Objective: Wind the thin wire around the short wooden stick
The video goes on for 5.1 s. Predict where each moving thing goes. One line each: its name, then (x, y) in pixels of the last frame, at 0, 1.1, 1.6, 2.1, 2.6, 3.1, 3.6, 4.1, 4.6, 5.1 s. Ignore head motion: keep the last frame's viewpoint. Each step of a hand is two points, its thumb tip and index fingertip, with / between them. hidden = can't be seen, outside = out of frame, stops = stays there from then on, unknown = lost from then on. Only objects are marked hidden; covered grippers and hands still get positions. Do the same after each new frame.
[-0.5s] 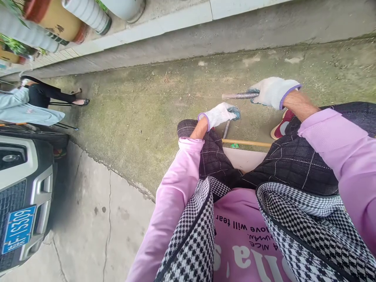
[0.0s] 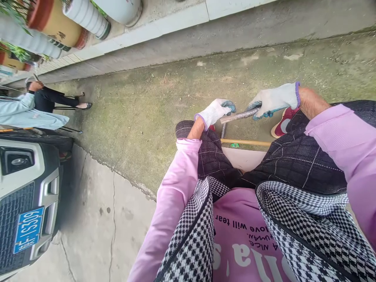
short wooden stick wrapped in wire: (244, 114) (245, 100) (246, 115) (242, 83) (244, 87) (245, 114) (242, 95) (245, 104) (243, 102) (243, 88)
left hand: (231, 111)/(233, 114) (232, 112)/(235, 113) (233, 111)/(234, 112) (234, 114)/(239, 112) (235, 116)/(239, 117) (232, 110)/(232, 111) (238, 107)/(237, 110) (233, 112)/(232, 113) (238, 107)/(235, 109) (234, 117)/(238, 117)
right hand: (254, 118)/(253, 119) (253, 106)/(254, 104) (257, 116)/(255, 117) (244, 96)/(241, 93) (251, 94)/(252, 91) (256, 114)/(256, 114) (241, 108)/(238, 102) (253, 109)/(255, 108) (245, 113)/(246, 110) (249, 96)/(250, 95)

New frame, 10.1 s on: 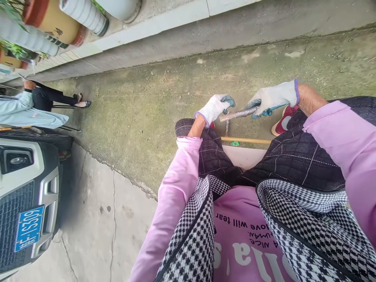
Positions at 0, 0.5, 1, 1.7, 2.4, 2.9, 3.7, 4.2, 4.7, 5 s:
short wooden stick wrapped in wire: (243, 114) (251, 75) (245, 95) (244, 90) (243, 96) (245, 109) (241, 85) (244, 89) (245, 106) (245, 110)
left hand: (232, 105)/(233, 106) (239, 111)/(238, 111) (235, 109)/(237, 111) (234, 106)/(235, 107) (238, 112)/(238, 113) (235, 105)/(234, 105) (242, 106)/(240, 107) (232, 106)/(235, 107) (230, 109)/(232, 111) (234, 106)/(234, 106)
right hand: (251, 117)/(251, 117) (246, 89)/(244, 84) (257, 99)/(257, 100) (245, 102)/(240, 99) (252, 99)/(253, 101) (251, 117)/(251, 115) (243, 96)/(242, 94) (236, 102)/(237, 96) (254, 107)/(256, 108) (251, 118)/(251, 115)

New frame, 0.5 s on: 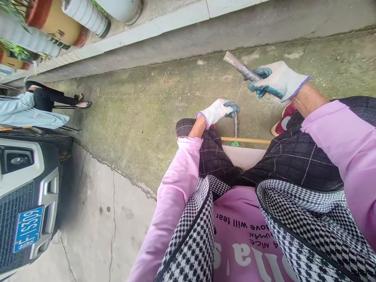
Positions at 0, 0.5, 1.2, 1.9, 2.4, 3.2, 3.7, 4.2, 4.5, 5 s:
short wooden stick wrapped in wire: (250, 75) (244, 96) (243, 91) (243, 96) (244, 109) (240, 85) (243, 90) (244, 106) (244, 110) (242, 82)
left hand: (238, 112)/(238, 111) (234, 110)/(236, 112) (234, 107)/(235, 108) (237, 112)/(238, 113) (234, 105)/(233, 106) (241, 106)/(240, 107) (231, 106)/(235, 107) (230, 109)/(231, 111) (234, 106)/(234, 107) (239, 113)/(239, 113)
right hand: (245, 90)/(243, 84) (256, 99)/(257, 100) (245, 102)/(239, 99) (252, 100)/(252, 101) (251, 118)/(251, 116) (242, 97)/(241, 94) (235, 102)/(237, 96) (254, 108)/(256, 109) (250, 118)/(251, 115) (242, 95)/(242, 92)

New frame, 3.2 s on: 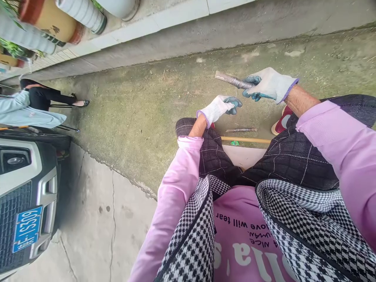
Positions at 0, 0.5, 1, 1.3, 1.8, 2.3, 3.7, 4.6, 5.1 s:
short wooden stick wrapped in wire: (241, 84) (244, 88) (245, 105) (245, 109) (243, 80) (246, 104) hidden (241, 82) (243, 95)
left hand: (242, 105)/(240, 106) (231, 105)/(235, 106) (230, 108)/(231, 110) (234, 105)/(234, 106) (239, 112)/(240, 112) (233, 108)/(233, 109) (234, 108)/(235, 109) (240, 98)/(240, 99) (236, 111)/(237, 109)
right hand: (243, 96)/(242, 93) (236, 101)/(237, 95) (254, 107)/(256, 108) (251, 117)/(251, 115) (242, 93)/(243, 91) (256, 107)/(258, 107) unknown

